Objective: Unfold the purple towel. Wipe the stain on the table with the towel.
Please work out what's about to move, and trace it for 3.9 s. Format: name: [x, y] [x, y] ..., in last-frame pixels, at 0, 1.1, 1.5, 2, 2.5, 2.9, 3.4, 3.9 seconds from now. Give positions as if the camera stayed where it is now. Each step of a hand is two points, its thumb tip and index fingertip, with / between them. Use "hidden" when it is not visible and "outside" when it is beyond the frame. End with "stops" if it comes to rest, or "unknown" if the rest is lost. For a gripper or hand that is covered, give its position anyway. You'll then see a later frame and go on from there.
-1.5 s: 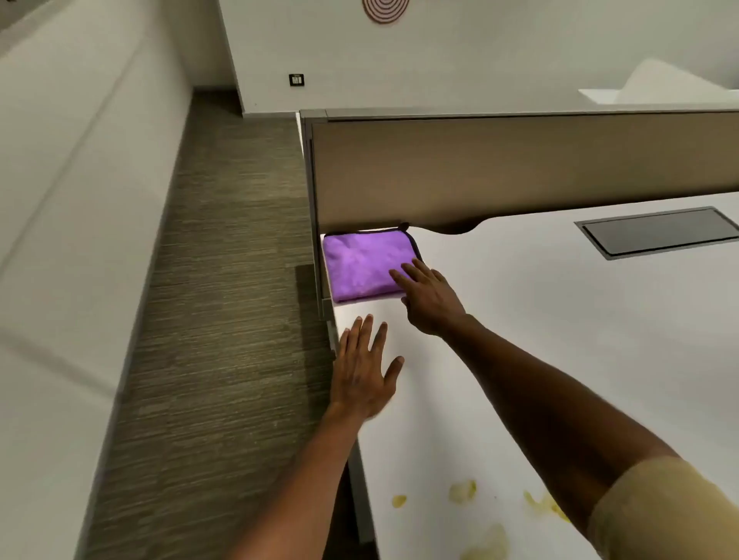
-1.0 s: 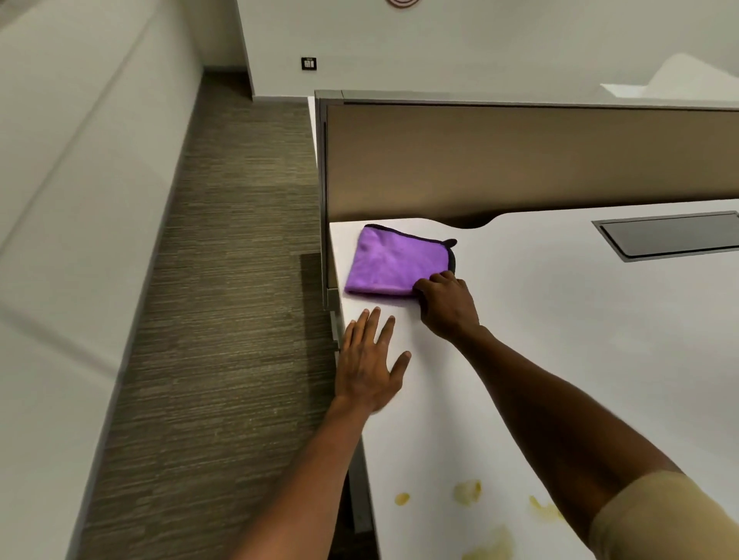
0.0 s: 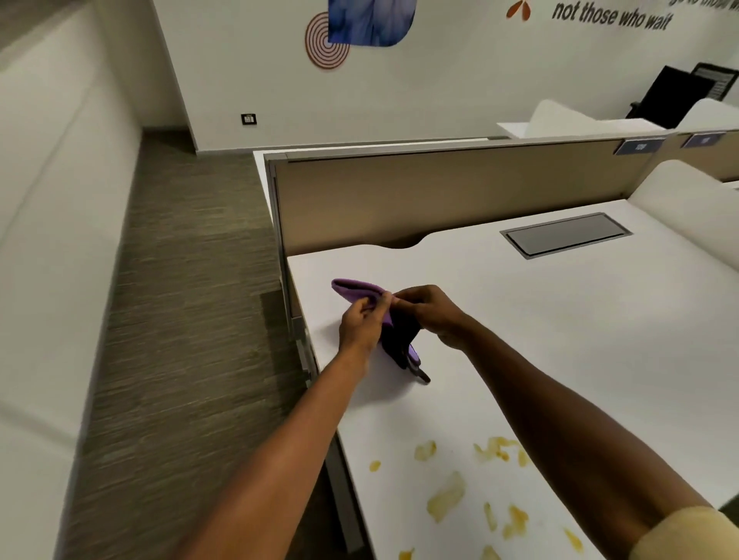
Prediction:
purple towel with black trim: [388, 323] [450, 316] [440, 360] [444, 367] [447, 367] [465, 385] [455, 418] [449, 442]
left hand: [389, 296]/[384, 300] [367, 311]/[384, 302] [357, 392]/[378, 383] [356, 397]/[351, 399] [361, 390]/[347, 372] [371, 391]/[356, 386] [361, 379]/[342, 349] [360, 382]/[347, 353]
right hand: [395, 305]/[390, 307] [537, 330]/[521, 321] [543, 398]/[519, 392] [473, 373]/[472, 361] [403, 378]/[396, 347] [422, 396]/[415, 364] [401, 437]/[391, 401] [384, 452]/[389, 409]

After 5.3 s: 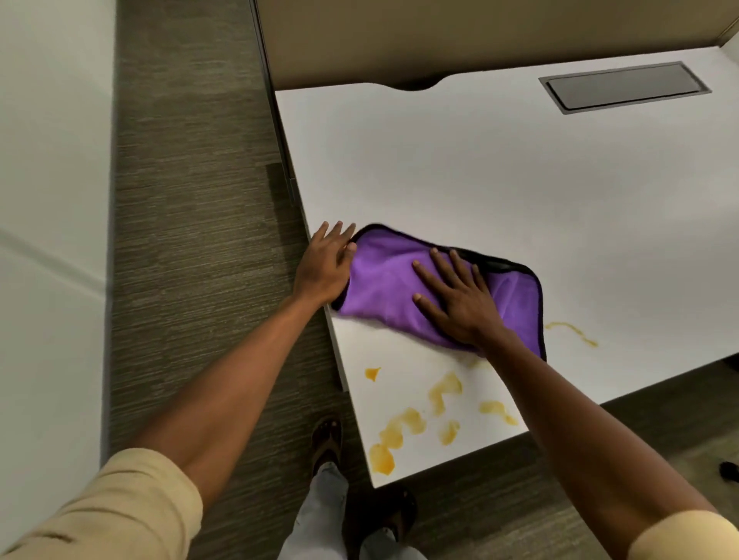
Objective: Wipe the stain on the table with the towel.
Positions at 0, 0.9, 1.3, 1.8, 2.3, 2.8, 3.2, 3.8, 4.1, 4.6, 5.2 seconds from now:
purple towel with black trim: [441, 290] [435, 325] [428, 323] [448, 304] [481, 324] [568, 340] [545, 356] [495, 353] [500, 339] [467, 373] [457, 380]
left hand: [351, 244]/[350, 227] [365, 260]/[345, 233] [350, 276]/[334, 244] [375, 274]/[357, 238] [394, 280]/[383, 245] [417, 283]/[412, 249] [421, 286]/[415, 251] [421, 284]/[415, 248] [417, 281]/[411, 244] [417, 281]/[410, 242] [382, 292]/[381, 257]
right hand: [419, 297]/[419, 262] [377, 330]/[384, 292] [404, 345]/[383, 308] [418, 307]/[412, 271] [447, 311]/[455, 277] [541, 323]/[564, 297] [525, 383]/[536, 339] [453, 364]/[460, 318] [457, 316]/[472, 279] [441, 399]/[448, 354] [433, 402]/[447, 358]

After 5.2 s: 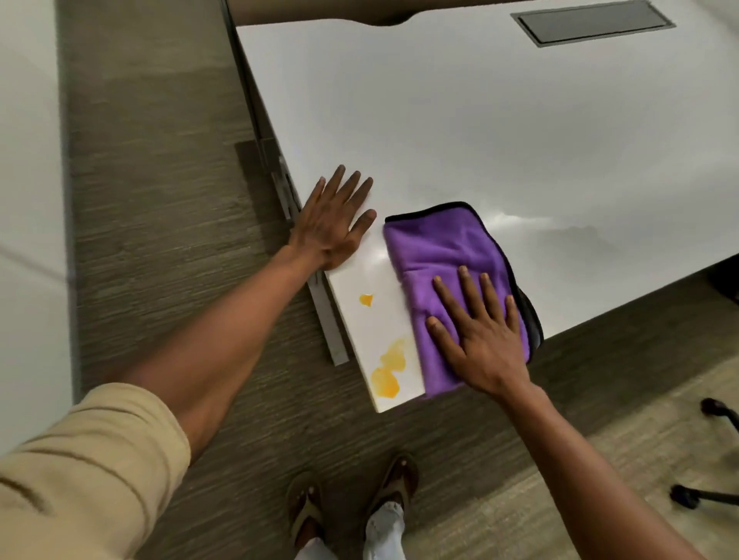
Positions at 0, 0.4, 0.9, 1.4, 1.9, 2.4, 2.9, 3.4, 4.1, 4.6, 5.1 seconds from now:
purple towel with black trim: [457, 296] [423, 324] [424, 326] [404, 320] [401, 321] [409, 324] [412, 307] [505, 268] [507, 270] [396, 256] [419, 258]
left hand: [370, 212]/[366, 181] [369, 214]/[364, 180] [369, 215]/[363, 182] [353, 202]/[352, 169] [351, 198]/[350, 168] [357, 201]/[357, 169] [358, 199]/[356, 167] [356, 199]/[355, 166] [354, 199]/[354, 165] [353, 197]/[346, 159] [351, 196]/[344, 161]
right hand: [434, 320]/[444, 276] [398, 356]/[404, 309] [407, 355]/[412, 307] [375, 342]/[367, 300] [369, 353]/[366, 308] [363, 308]/[364, 265] [365, 292]/[374, 249] [463, 242]/[481, 212] [460, 240]/[477, 207] [344, 234]/[340, 197] [369, 218]/[372, 186]

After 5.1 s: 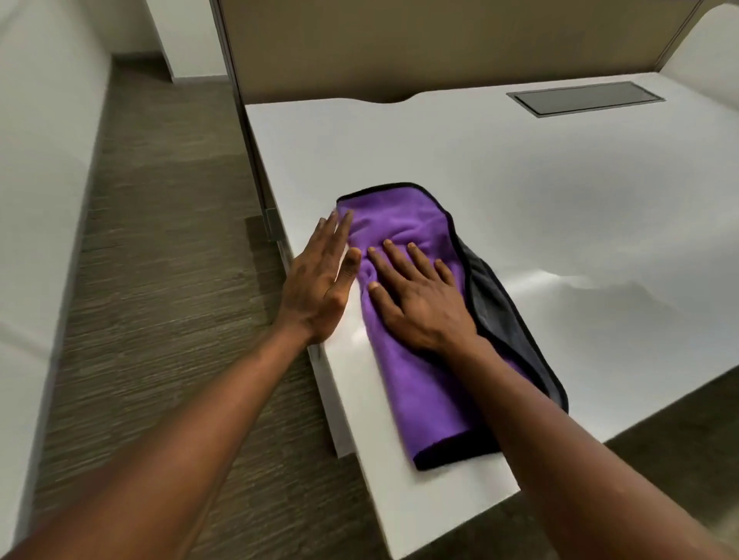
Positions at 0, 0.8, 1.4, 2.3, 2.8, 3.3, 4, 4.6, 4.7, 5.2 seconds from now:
purple towel with black trim: [436, 323] [473, 309] [574, 302] [539, 306] [458, 347] [488, 369] [513, 392] [480, 421] [461, 432] [455, 442]
left hand: [353, 250]/[346, 214] [376, 265]/[362, 222] [382, 273]/[364, 231] [380, 271]/[357, 225] [368, 259]/[344, 215] [368, 259]/[338, 213] [406, 311]/[376, 256] [405, 303]/[389, 257] [402, 301]/[388, 255] [397, 292]/[386, 303]
right hand: [375, 277]/[377, 242] [414, 272]/[433, 238] [530, 274]/[545, 245] [499, 279]/[502, 244] [385, 319]/[375, 276] [455, 399]/[440, 338] [483, 416]/[493, 354] [477, 500]/[468, 440] [458, 510]/[452, 448] [437, 523]/[444, 464]

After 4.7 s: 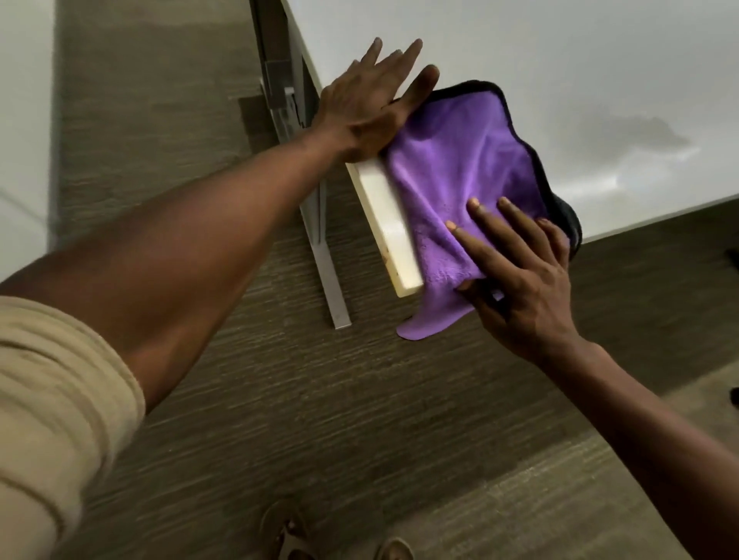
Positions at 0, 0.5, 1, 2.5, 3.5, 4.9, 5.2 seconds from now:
purple towel with black trim: [476, 202] [469, 208] [467, 205] [439, 211] [431, 217] [532, 196] [470, 207]
left hand: [428, 79]/[414, 46] [424, 66]/[407, 103] [420, 72]/[405, 62] [414, 78]/[403, 57] stops
right hand: [463, 271]/[463, 222] [443, 281]/[456, 231] [425, 291]/[449, 236] [386, 289]/[414, 243] [400, 280]/[416, 240] [562, 209]/[544, 183] [457, 243]/[448, 210]

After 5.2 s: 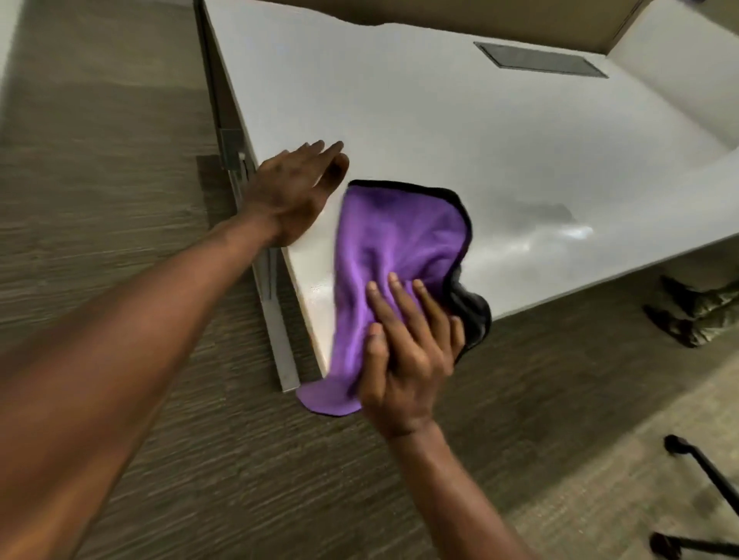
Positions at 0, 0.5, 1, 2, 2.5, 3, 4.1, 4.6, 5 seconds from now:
purple towel with black trim: [395, 286] [357, 292] [349, 297] [420, 287] [409, 286] [430, 280] [364, 294] [361, 308] [349, 299]
right hand: [382, 322]/[376, 288] [308, 349]/[319, 308] [309, 350]/[316, 310] [415, 315]/[423, 276] [411, 300]/[416, 264] [426, 331]/[419, 284] [310, 351]/[330, 276] [307, 370]/[333, 289] [295, 314]/[308, 250]

